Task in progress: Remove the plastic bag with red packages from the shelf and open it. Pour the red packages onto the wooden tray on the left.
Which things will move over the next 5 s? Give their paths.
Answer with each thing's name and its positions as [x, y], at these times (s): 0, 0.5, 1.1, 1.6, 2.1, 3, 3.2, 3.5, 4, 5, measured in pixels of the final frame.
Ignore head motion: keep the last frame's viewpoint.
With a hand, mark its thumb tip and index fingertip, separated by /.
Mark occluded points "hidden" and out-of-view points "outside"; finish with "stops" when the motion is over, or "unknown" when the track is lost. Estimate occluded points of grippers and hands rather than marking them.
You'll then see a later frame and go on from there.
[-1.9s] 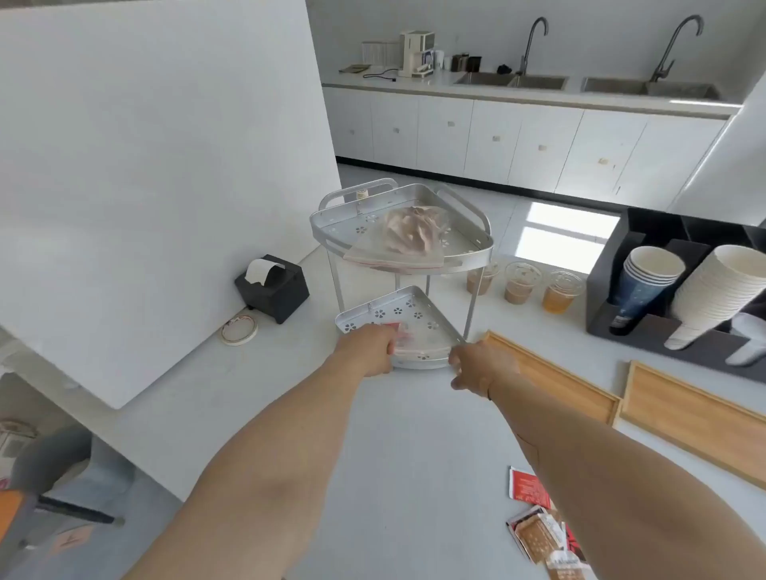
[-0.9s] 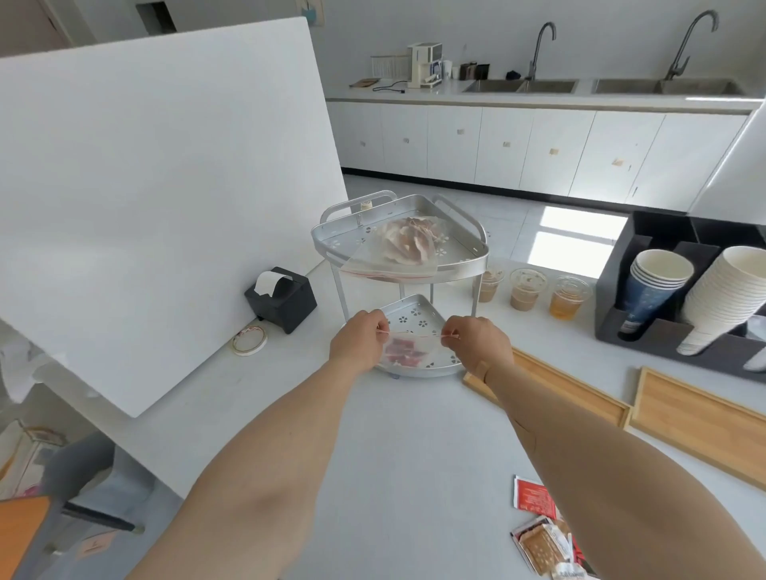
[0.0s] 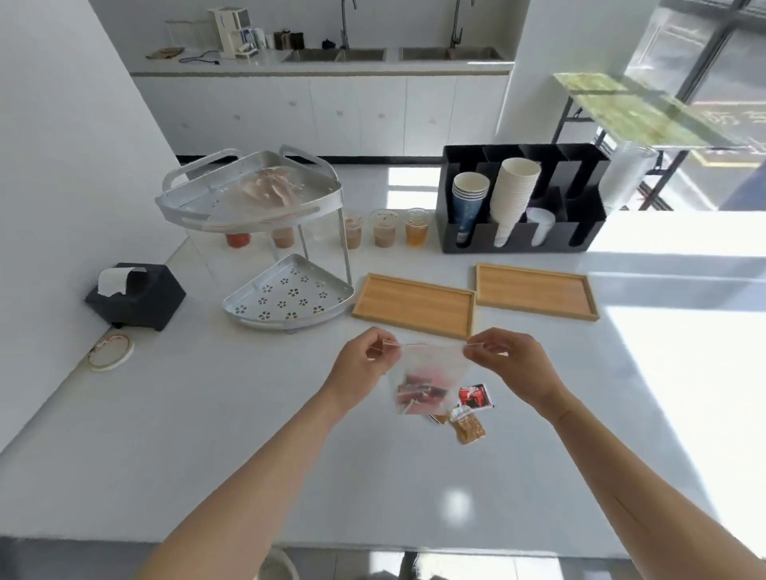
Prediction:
small clear zip bag: [429, 380] [507, 440] [498, 445] [499, 450] [498, 452] [488, 423] [492, 417] [509, 400] [481, 374] [407, 292]
bunch of red packets: [423, 395] [492, 448] [487, 457] [486, 464] [486, 468] [470, 433] [475, 423] [486, 415] [467, 388] [383, 316]
left hand: [403, 354]/[400, 354] [470, 409]/[471, 410] [503, 422]/[500, 447] [502, 438]/[505, 447] [487, 436]/[495, 444] [462, 399]/[437, 412] [454, 391]/[438, 406] [477, 377]/[474, 390] [449, 333]/[452, 346] [361, 305]/[360, 310]
right hand: [469, 355]/[470, 356] [547, 430]/[548, 432] [525, 443]/[525, 450] [515, 460]/[506, 443] [506, 441]/[507, 448] [538, 402]/[560, 408] [546, 393]/[566, 399] [557, 366]/[567, 372] [462, 329]/[456, 335] [448, 277]/[448, 281]

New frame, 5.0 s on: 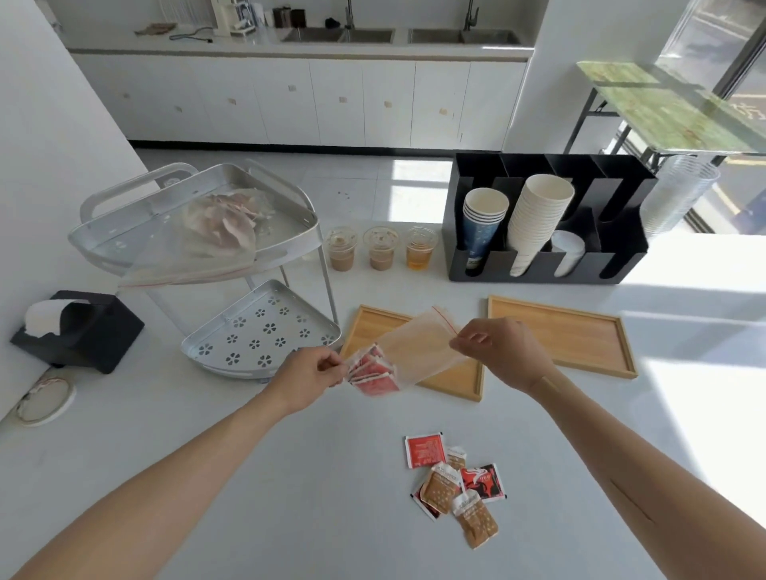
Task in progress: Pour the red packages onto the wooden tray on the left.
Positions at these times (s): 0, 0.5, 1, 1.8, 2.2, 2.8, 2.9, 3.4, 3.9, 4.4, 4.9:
small clear zip bag: [402, 354] [394, 332] [401, 320] [411, 303] [415, 297] [430, 288] [438, 289] [433, 367] [351, 522] [284, 528] [236, 485]
bunch of red packets: [372, 372] [366, 337] [386, 334] [421, 351] stops
left hand: [344, 366]/[342, 373] [347, 302]/[349, 309] [390, 271]/[385, 274] [423, 247]/[414, 251] [427, 240]/[418, 243] [437, 225]/[427, 230] [440, 225]/[430, 230] [361, 319]/[361, 328] [250, 519]/[258, 518] [213, 572]/[215, 579] [160, 506]/[172, 504]
right hand: [456, 340]/[455, 344] [437, 351]/[438, 353] [424, 352]/[424, 356] [428, 340]/[429, 348] [434, 334]/[435, 341] [456, 327]/[455, 332] [465, 326]/[463, 331] [483, 366]/[482, 371] [403, 481]/[403, 477] [338, 493]/[337, 486] [301, 470]/[297, 459]

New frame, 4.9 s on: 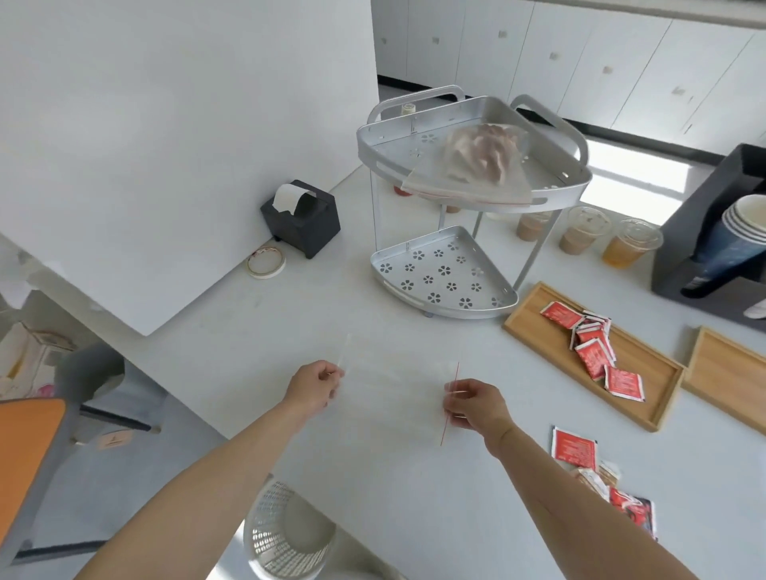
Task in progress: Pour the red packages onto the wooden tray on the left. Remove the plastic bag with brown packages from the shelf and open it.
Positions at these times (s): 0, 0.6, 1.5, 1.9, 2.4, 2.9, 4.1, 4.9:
small clear zip bag: [394, 390] [399, 350] stops
large clear zip bag: [475, 164] [475, 164] [475, 164] [475, 164] [475, 164] [479, 163] outside outside
bunch of brown packets: [483, 153] [483, 153] [483, 153] [483, 153] [483, 153] [483, 154] [738, 305] outside
left hand: [333, 377]/[341, 380] [351, 332]/[350, 337] [351, 334]/[346, 331] [366, 294]/[362, 283] [401, 203]/[402, 151] [420, 166]/[421, 169] outside outside
right hand: [449, 406]/[446, 394] [447, 364]/[452, 354] [457, 357]/[470, 352] [498, 304]/[506, 295] [515, 220]/[536, 164] [526, 187]/[524, 189] outside outside

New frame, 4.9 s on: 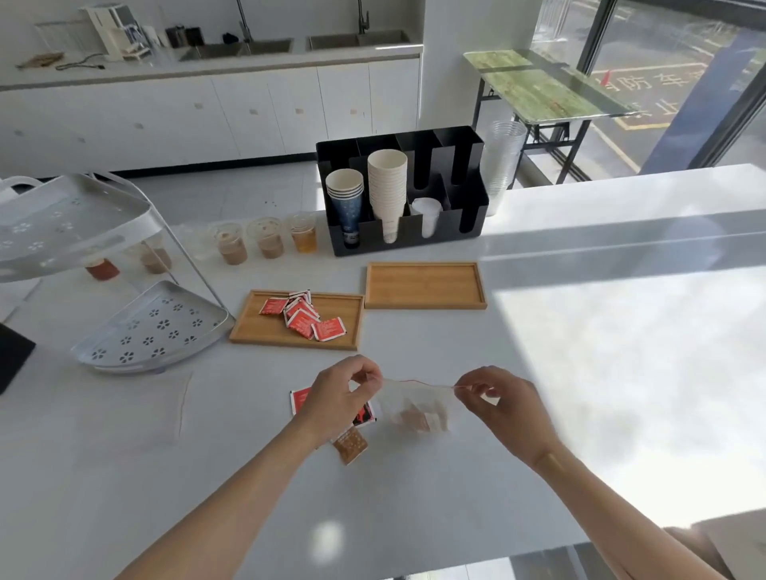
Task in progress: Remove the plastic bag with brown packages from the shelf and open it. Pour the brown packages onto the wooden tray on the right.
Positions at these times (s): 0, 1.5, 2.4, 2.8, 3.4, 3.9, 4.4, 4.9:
large clear zip bag: [418, 407] [425, 426] [421, 418] [424, 418] [404, 382] [406, 323] [437, 292] [441, 289]
bunch of brown packets: [423, 416] [427, 439] [420, 438] [424, 428] [404, 384] [402, 336] [431, 295] [425, 297]
left hand: [377, 380]/[382, 383] [416, 400]/[418, 409] [408, 393]/[396, 404] [388, 384]/[375, 393] [406, 331]/[402, 350] [379, 352]/[381, 329] [396, 342]/[396, 315] [398, 309]/[399, 308]
right hand: [460, 392]/[458, 396] [413, 404]/[421, 403] [442, 397]/[459, 402] [481, 383]/[491, 386] [401, 338]/[403, 341] [416, 299]/[411, 303] [446, 271]/[441, 270] [472, 260]/[459, 254]

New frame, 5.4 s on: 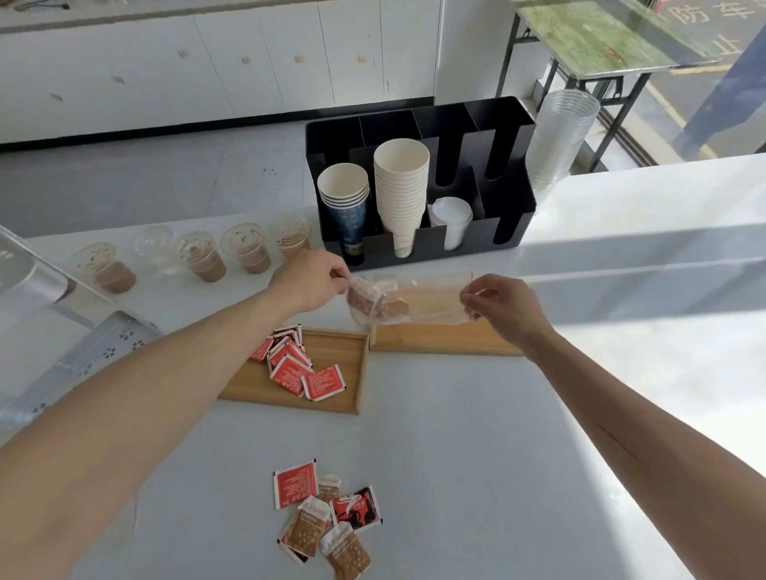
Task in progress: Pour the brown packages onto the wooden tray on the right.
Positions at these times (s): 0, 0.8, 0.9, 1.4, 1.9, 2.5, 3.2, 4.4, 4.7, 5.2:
large clear zip bag: [407, 300] [406, 282] [406, 276] [418, 279] [423, 264] [423, 258] [395, 332] [61, 469] outside outside
bunch of brown packets: [378, 305] [383, 280] [386, 274] [413, 298] [446, 313] stops
left hand: [347, 280]/[349, 283] [379, 237]/[379, 243] [384, 228]/[384, 235] [397, 217]/[398, 225] [413, 202]/[413, 208] [408, 195]/[411, 201] [311, 278]/[325, 277] [25, 468]/[24, 447] outside outside
right hand: [464, 299]/[464, 303] [452, 309]/[451, 311] [450, 309]/[449, 311] [448, 309]/[448, 311] [465, 296]/[468, 300] [463, 294]/[463, 298] [456, 307]/[462, 311] [177, 411]/[186, 371] [94, 489]/[101, 433] outside/[90, 565]

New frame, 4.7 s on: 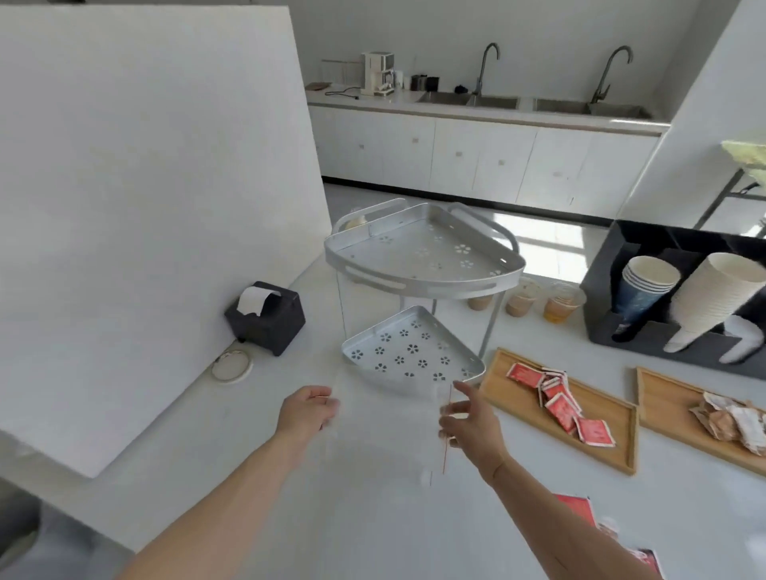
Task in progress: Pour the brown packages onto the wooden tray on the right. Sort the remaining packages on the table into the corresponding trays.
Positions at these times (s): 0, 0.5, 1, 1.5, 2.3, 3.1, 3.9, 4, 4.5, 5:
large clear zip bag: [389, 421] [341, 512] [335, 536] [345, 519] stops
brown packet with white top: [591, 555] [591, 555] [591, 555] [591, 555] [591, 555] [594, 553] [584, 540] [589, 526] [607, 527] [605, 533]
left hand: [338, 408]/[333, 397] [289, 493]/[286, 491] [283, 503]/[281, 505] [289, 491]/[284, 479] [524, 546]/[516, 522] [597, 569]/[594, 520] [586, 542]/[594, 521] [590, 529]/[598, 515] [599, 531]/[610, 513] [598, 530]/[607, 518]
right hand: [447, 426]/[451, 387] [404, 500]/[402, 486] [403, 520]/[411, 535] [416, 521]/[430, 529] outside outside outside outside outside outside

